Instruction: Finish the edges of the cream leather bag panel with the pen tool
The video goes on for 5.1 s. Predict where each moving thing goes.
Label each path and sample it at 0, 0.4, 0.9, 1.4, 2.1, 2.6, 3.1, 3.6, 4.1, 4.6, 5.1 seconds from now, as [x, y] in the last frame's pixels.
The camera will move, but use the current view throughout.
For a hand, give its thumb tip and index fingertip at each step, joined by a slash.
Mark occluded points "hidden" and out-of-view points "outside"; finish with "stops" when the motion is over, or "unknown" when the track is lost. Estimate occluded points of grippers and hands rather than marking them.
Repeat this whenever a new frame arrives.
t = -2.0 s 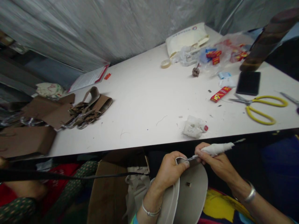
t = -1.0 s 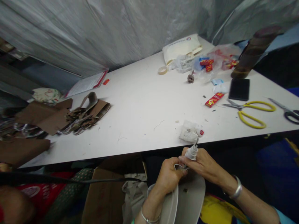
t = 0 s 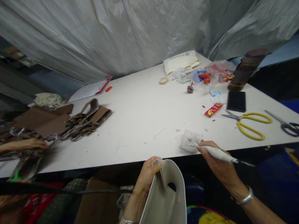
white pen tool: [218, 154] [216, 155] [203, 162] [199, 161] [209, 166] [230, 180] [230, 217] [208, 214] [192, 218] [190, 215] [192, 203]
cream leather bag: [166, 194] [170, 204] [176, 211] [179, 211] [181, 218] outside [156, 190] [161, 200] [158, 203] [157, 202] [162, 219]
left hand: [164, 163]/[161, 164] [167, 168]/[164, 168] [174, 174]/[170, 173] [177, 174]/[173, 173] [182, 179]/[177, 178] [148, 178]/[145, 175] [123, 186]/[121, 183] [128, 185]/[128, 182] [124, 190]/[126, 188] [127, 200]/[127, 196] outside
right hand: [199, 148]/[199, 147] [197, 151]/[198, 148] [183, 164]/[184, 169] [181, 164]/[181, 167] [188, 172]/[190, 177] [201, 164]/[198, 159] [202, 196]/[198, 183] [191, 201]/[188, 193] [180, 218]/[176, 201] [185, 212]/[176, 199] [190, 200]/[177, 191]

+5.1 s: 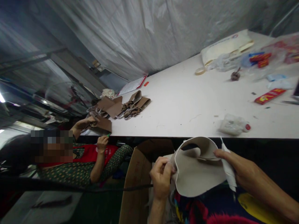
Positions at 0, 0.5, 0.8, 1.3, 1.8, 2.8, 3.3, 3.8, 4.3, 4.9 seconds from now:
white pen tool: [228, 167] [218, 157] [215, 152] [223, 153] [293, 146] [263, 137] [288, 136] [275, 139] [251, 134] outside
cream leather bag: [199, 168] [193, 182] [193, 178] [191, 177] [188, 164] [229, 170] [232, 175] [234, 177] [238, 181] [242, 188]
left hand: [168, 161]/[171, 165] [193, 153]/[195, 138] [199, 150]/[204, 145] [198, 146]/[201, 147] [186, 132]/[182, 133] [230, 149]/[229, 150] [235, 152]/[235, 152] [238, 154]/[238, 154] [241, 160]/[241, 159] [243, 164]/[244, 163]
right hand: [226, 165]/[213, 156] [212, 154]/[205, 153] [209, 149]/[202, 144] [212, 149]/[209, 143] [263, 133]/[257, 132] [241, 130]/[241, 127] [257, 135]/[255, 142] [249, 137]/[249, 144] [237, 137]/[243, 147] [263, 156]/[267, 166]

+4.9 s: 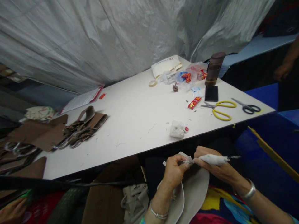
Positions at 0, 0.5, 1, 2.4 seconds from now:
white pen tool: [213, 160] [207, 169] [200, 174] [193, 178]
cream leather bag: [190, 190] [191, 194] [186, 201] [185, 211]
left hand: [188, 165]/[188, 164] [191, 164]/[191, 164] [191, 169]/[193, 168] [188, 178]/[179, 171]
right hand: [194, 158]/[199, 164] [196, 163]/[194, 157] [191, 171]/[191, 166] [188, 174]/[185, 172]

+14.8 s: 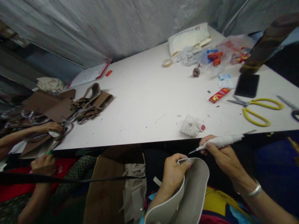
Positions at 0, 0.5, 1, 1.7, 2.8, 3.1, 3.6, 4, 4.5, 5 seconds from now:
white pen tool: [221, 142] [217, 149] [211, 149] [218, 142] [211, 143] [208, 144] [204, 145] [218, 173] [227, 164] [236, 182]
cream leather bag: [188, 193] [191, 197] [194, 193] [185, 179] [181, 195] [181, 195] [181, 196] [181, 200] [179, 203] [156, 209]
left hand: [190, 163]/[189, 162] [194, 165]/[193, 163] [194, 167]/[194, 167] [186, 159]/[182, 160] [188, 161]/[184, 161] [189, 162]/[184, 161] [187, 161]/[183, 161] [188, 164]/[183, 163] [185, 164]/[183, 164] [141, 155]/[140, 153]
right hand: [205, 142]/[201, 145] [201, 150]/[200, 154] [197, 151]/[199, 158] [202, 135]/[200, 134] [196, 146]/[195, 149] [193, 148]/[193, 152] [190, 150]/[190, 154] [197, 173]/[194, 170] [207, 154]/[201, 148] [210, 164]/[209, 155]

